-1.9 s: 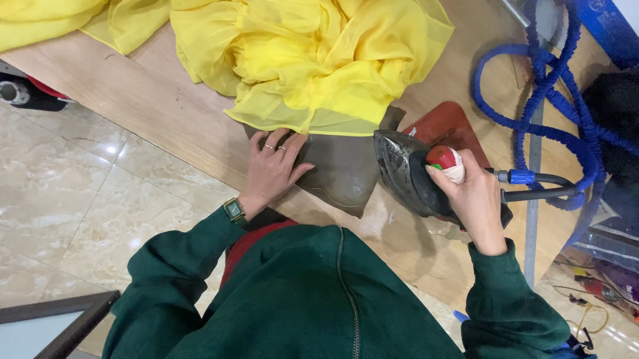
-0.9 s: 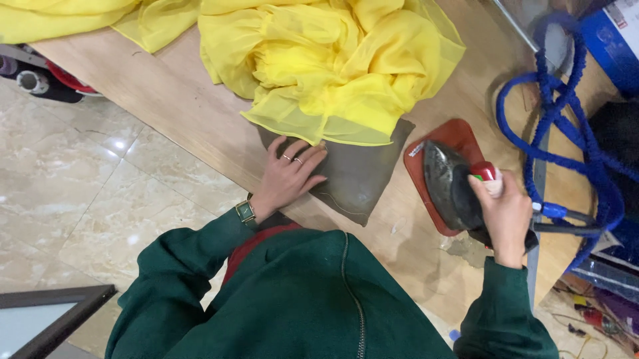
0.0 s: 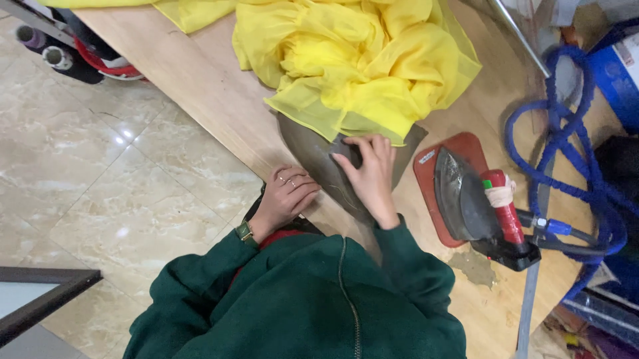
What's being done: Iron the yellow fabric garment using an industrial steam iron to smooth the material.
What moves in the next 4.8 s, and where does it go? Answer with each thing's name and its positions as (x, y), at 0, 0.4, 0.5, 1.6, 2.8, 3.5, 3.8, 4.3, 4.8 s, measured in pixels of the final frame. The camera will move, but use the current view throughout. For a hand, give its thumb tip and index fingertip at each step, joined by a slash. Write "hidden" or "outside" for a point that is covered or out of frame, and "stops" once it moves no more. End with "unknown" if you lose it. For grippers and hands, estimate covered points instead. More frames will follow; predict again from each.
yellow chiffon garment: (347, 62) (347, 62) (347, 62) (322, 3) (298, 3) outside outside outside outside
left hand: (318, 194)/(318, 189) (318, 191)/(317, 188) (318, 190)/(317, 188) (298, 53)/(298, 60) (311, 97)/(301, 72) outside outside (254, 85)/(207, 52) (208, 17)/(228, 26)
right hand: (335, 158)/(346, 144) (350, 153)/(354, 158) (350, 155)/(354, 160) (425, 103)/(421, 105) (338, 144)/(345, 126) (393, 98)/(399, 85) (374, 131)/(371, 124) (369, 94)/(386, 69) (444, 64)/(435, 58)

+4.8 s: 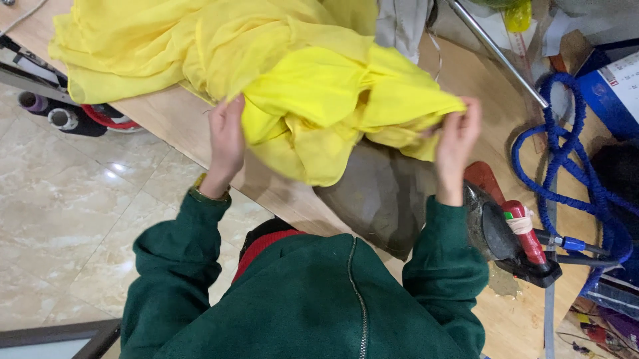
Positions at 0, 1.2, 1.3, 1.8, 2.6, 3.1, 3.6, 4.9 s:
yellow chiffon garment: (295, 85) (308, 94) (307, 95) (306, 93) (306, 92) (307, 91) (306, 94) (303, 65)
left hand: (239, 92)/(257, 96) (315, 191)/(309, 178) (314, 186)/(312, 176) (309, 159)/(312, 170) (324, 161)/(324, 164) (348, 152)/(352, 148) (343, 150)/(350, 135) unknown
right hand: (459, 107)/(449, 100) (375, 163)/(380, 146) (373, 159)/(376, 142) (379, 140)/(379, 147) (386, 150)/(384, 151) (399, 164)/(399, 159) (396, 159)/(399, 152) (404, 130)/(408, 133)

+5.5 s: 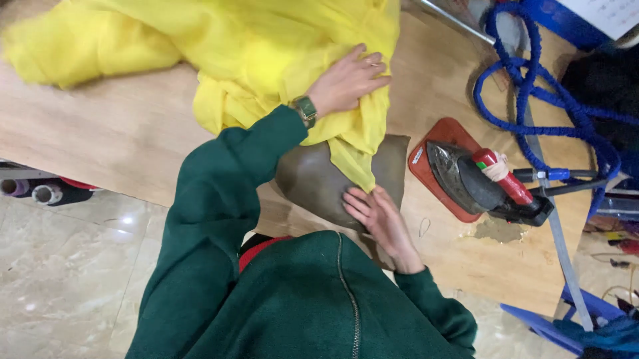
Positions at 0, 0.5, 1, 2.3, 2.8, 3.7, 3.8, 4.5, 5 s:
yellow chiffon garment: (285, 60) (283, 65) (303, 65) (291, 75) (293, 76) stops
left hand: (364, 94)/(386, 79) (280, 111)/(285, 105) (290, 43)/(300, 34) (313, 166)/(319, 158) (334, 172)/(332, 161) (323, 161)/(323, 160) (323, 161)/(323, 160) (317, 165)/(326, 162) (336, 164)/(330, 162)
right hand: (375, 191)/(370, 189) (369, 124)/(375, 116) (339, 158)/(339, 142) (376, 144)/(371, 126) (380, 172)/(386, 161) (386, 165)/(383, 161) (385, 166)/(383, 162) (381, 166)/(381, 163) (380, 165)/(378, 159)

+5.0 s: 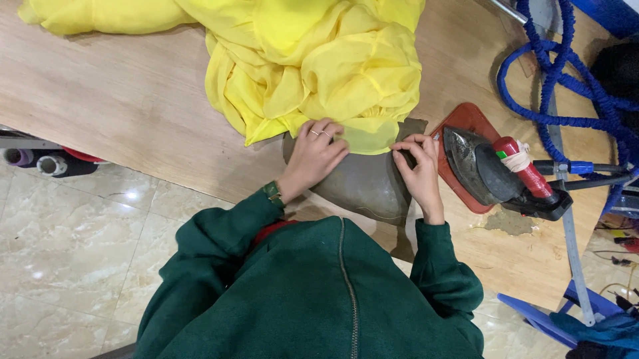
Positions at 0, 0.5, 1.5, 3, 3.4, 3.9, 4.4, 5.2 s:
left hand: (349, 151)/(343, 149) (382, 153)/(377, 155) (369, 161)/(370, 157) (377, 160)/(374, 157) (378, 160)/(370, 159) (376, 161)/(369, 162) (377, 162)/(369, 159) (376, 160)/(364, 152)
right hand: (395, 154)/(393, 148) (395, 160)/(396, 152) (389, 165)/(393, 152) (390, 155)/(394, 153) (383, 168)/(394, 154) (389, 165)/(389, 163) (388, 166)/(390, 163) (387, 163)/(396, 164)

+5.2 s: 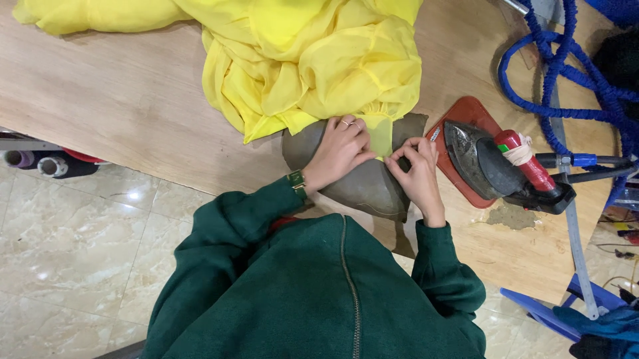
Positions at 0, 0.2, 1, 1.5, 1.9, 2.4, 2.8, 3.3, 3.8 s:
left hand: (375, 158)/(362, 151) (354, 162)/(351, 150) (343, 149)/(337, 147) (340, 145)/(335, 144) (345, 148)/(369, 153) (359, 152)/(371, 157) (361, 154)/(370, 156) (370, 166)/(368, 161) (370, 163)/(378, 165)

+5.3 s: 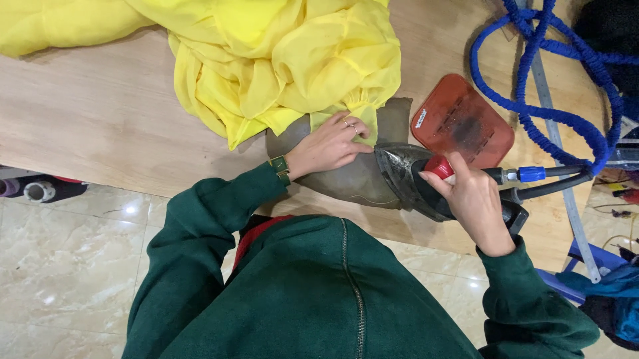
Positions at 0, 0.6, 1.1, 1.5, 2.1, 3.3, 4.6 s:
steam iron with red handle: (437, 182) (428, 183) (422, 182) (419, 181) (410, 178) (372, 165) (480, 168)
yellow chiffon garment: (282, 57) (284, 59) (289, 61) stops
left hand: (357, 149)/(369, 151) (330, 143)/(331, 140) (321, 137)/(319, 136) (322, 135)/(316, 136) (322, 132)/(317, 123) (182, 117)/(221, 121) (336, 174)/(333, 135)
right hand: (426, 177)/(446, 158) (418, 181)/(437, 162) (413, 181)/(431, 164) (409, 178)/(427, 160) (395, 177)/(418, 158) (363, 158)/(387, 140) (484, 144)/(503, 143)

